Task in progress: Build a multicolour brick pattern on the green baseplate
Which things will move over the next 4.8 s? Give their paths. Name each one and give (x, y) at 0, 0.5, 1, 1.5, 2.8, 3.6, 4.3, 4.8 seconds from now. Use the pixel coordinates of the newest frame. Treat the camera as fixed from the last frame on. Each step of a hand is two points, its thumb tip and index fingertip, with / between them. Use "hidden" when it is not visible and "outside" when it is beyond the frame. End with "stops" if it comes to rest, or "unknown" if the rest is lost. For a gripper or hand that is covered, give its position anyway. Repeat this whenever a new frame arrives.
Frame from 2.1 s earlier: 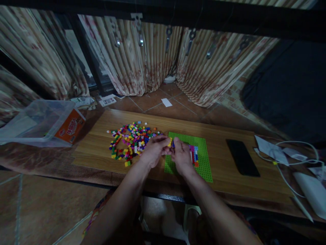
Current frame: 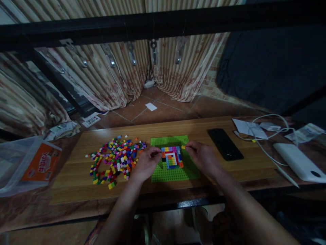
left hand: (162, 155)/(163, 153) (160, 155)/(162, 154) (159, 156)/(162, 156) (158, 155)/(160, 155) (129, 158)/(133, 161) (128, 159)/(134, 158) (127, 159)/(132, 158) (127, 158)/(132, 156)
right hand: (187, 148)/(185, 150) (185, 147)/(182, 148) (183, 146)/(180, 147) (182, 148)/(179, 149) (144, 169)/(142, 170) (146, 170)/(144, 170) (143, 168)/(141, 166) (143, 167)/(142, 168)

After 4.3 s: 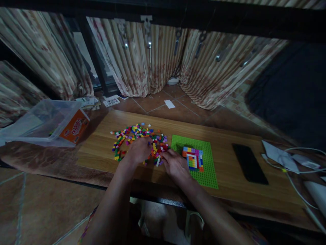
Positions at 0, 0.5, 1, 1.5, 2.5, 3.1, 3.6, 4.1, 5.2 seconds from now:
left hand: (150, 146)/(153, 146) (150, 145)/(153, 144) (157, 143)/(159, 145) (166, 147)/(168, 147) (164, 148)/(167, 147) (154, 143)/(157, 143) (152, 143)/(155, 142) (153, 143)/(155, 143) (157, 144)/(160, 145)
right hand: (163, 158)/(160, 156) (163, 158)/(161, 158) (193, 149)/(188, 149) (204, 156)/(201, 156) (199, 154)/(197, 151) (210, 143)/(210, 143) (166, 155)/(160, 155) (163, 156)/(160, 154) (167, 154)/(159, 151)

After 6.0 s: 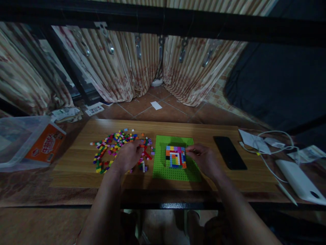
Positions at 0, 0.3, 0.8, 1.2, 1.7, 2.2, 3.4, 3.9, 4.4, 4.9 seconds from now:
left hand: (142, 148)/(144, 150) (143, 148)/(145, 151) (143, 148)/(145, 150) (142, 149)/(145, 150) (142, 150)/(144, 152) (159, 156)/(162, 154) (175, 165)/(172, 159) (170, 162)/(169, 159) (115, 159)/(111, 164) (113, 180)/(115, 176)
right hand: (187, 152)/(185, 152) (184, 153)/(182, 153) (186, 153)/(185, 149) (184, 150)/(185, 149) (182, 152)/(185, 150) (180, 151)/(181, 151) (185, 150)/(185, 152) (182, 153)/(183, 153) (187, 149)/(188, 150) (187, 147)/(186, 147)

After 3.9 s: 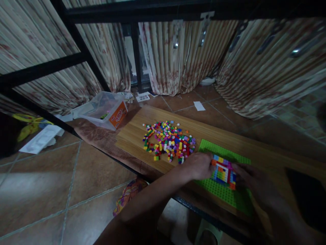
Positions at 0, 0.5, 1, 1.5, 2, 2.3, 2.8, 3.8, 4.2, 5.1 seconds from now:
small lime-green brick: hidden hidden hidden hidden (218, 157) (229, 158) (229, 157) (247, 161) (238, 161) hidden
left hand: (215, 169)/(212, 165) (162, 143)/(157, 145) (155, 159)/(157, 156) (165, 151)/(166, 149) (219, 159)/(217, 154) (232, 162)/(226, 157) (236, 163)/(229, 164) (229, 159)/(221, 161) (219, 156)/(217, 160) (211, 158)/(212, 161)
right hand: (232, 166)/(230, 167) (240, 164)/(239, 166) (242, 162)/(239, 161) (241, 160)/(237, 159) (232, 160)/(227, 156) (229, 163)/(225, 156) (236, 159)/(230, 161) (254, 158)/(249, 159) (241, 162)/(236, 161) (232, 163)/(227, 162)

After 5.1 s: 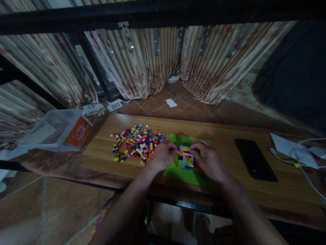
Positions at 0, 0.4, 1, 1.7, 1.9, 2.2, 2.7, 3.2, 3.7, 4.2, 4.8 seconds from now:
small lime-green brick: hidden hidden (171, 154) hidden hidden hidden hidden hidden hidden hidden (185, 150)
small orange brick: hidden hidden hidden hidden (139, 140) (168, 144) (175, 149) (176, 147) (180, 148) (184, 152) (185, 156)
left hand: (176, 151)/(178, 154) (141, 145)/(144, 148) (125, 154)/(124, 154) (129, 149)/(127, 148) (142, 146)/(140, 145) (170, 150)/(169, 146) (179, 148)/(177, 147) (177, 146)/(178, 142) (182, 151)/(183, 146) (183, 153)/(182, 149) (168, 143)/(171, 140)
right hand: (192, 150)/(189, 151) (189, 151)/(187, 151) (173, 158)/(172, 156) (157, 162)/(154, 160) (156, 158)/(154, 154) (169, 147)/(169, 145) (177, 149)/(177, 149) (186, 145)/(185, 144) (183, 142)/(181, 156) (184, 144)/(184, 158) (186, 147)/(180, 150)

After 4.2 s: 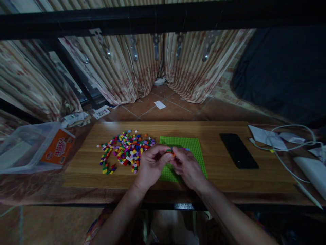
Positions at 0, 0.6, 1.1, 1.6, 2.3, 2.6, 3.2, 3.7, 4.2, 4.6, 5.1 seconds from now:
small yellow brick: hidden (159, 149) hidden hidden hidden hidden hidden hidden hidden hidden (150, 144)
small purple brick: hidden hidden hidden hidden hidden hidden hidden hidden (139, 145) (145, 146) (152, 148)
left hand: (173, 156)/(172, 153) (158, 148)/(160, 144) (138, 145)/(139, 146) (127, 142)/(132, 141) (97, 145)/(99, 141) (71, 151)/(73, 147) (83, 147)/(85, 145) (123, 146)/(125, 147) (140, 144)/(141, 145) (150, 146)/(148, 148) (149, 145)/(151, 145)
right hand: (172, 148)/(174, 161) (175, 150)/(169, 153) (158, 153)/(158, 152) (130, 148)/(131, 147) (118, 142)/(117, 144) (114, 146)/(116, 145) (111, 147)/(112, 147) (120, 146)/(126, 147) (144, 145)/(144, 146) (145, 145)/(150, 149) (152, 140)/(152, 145)

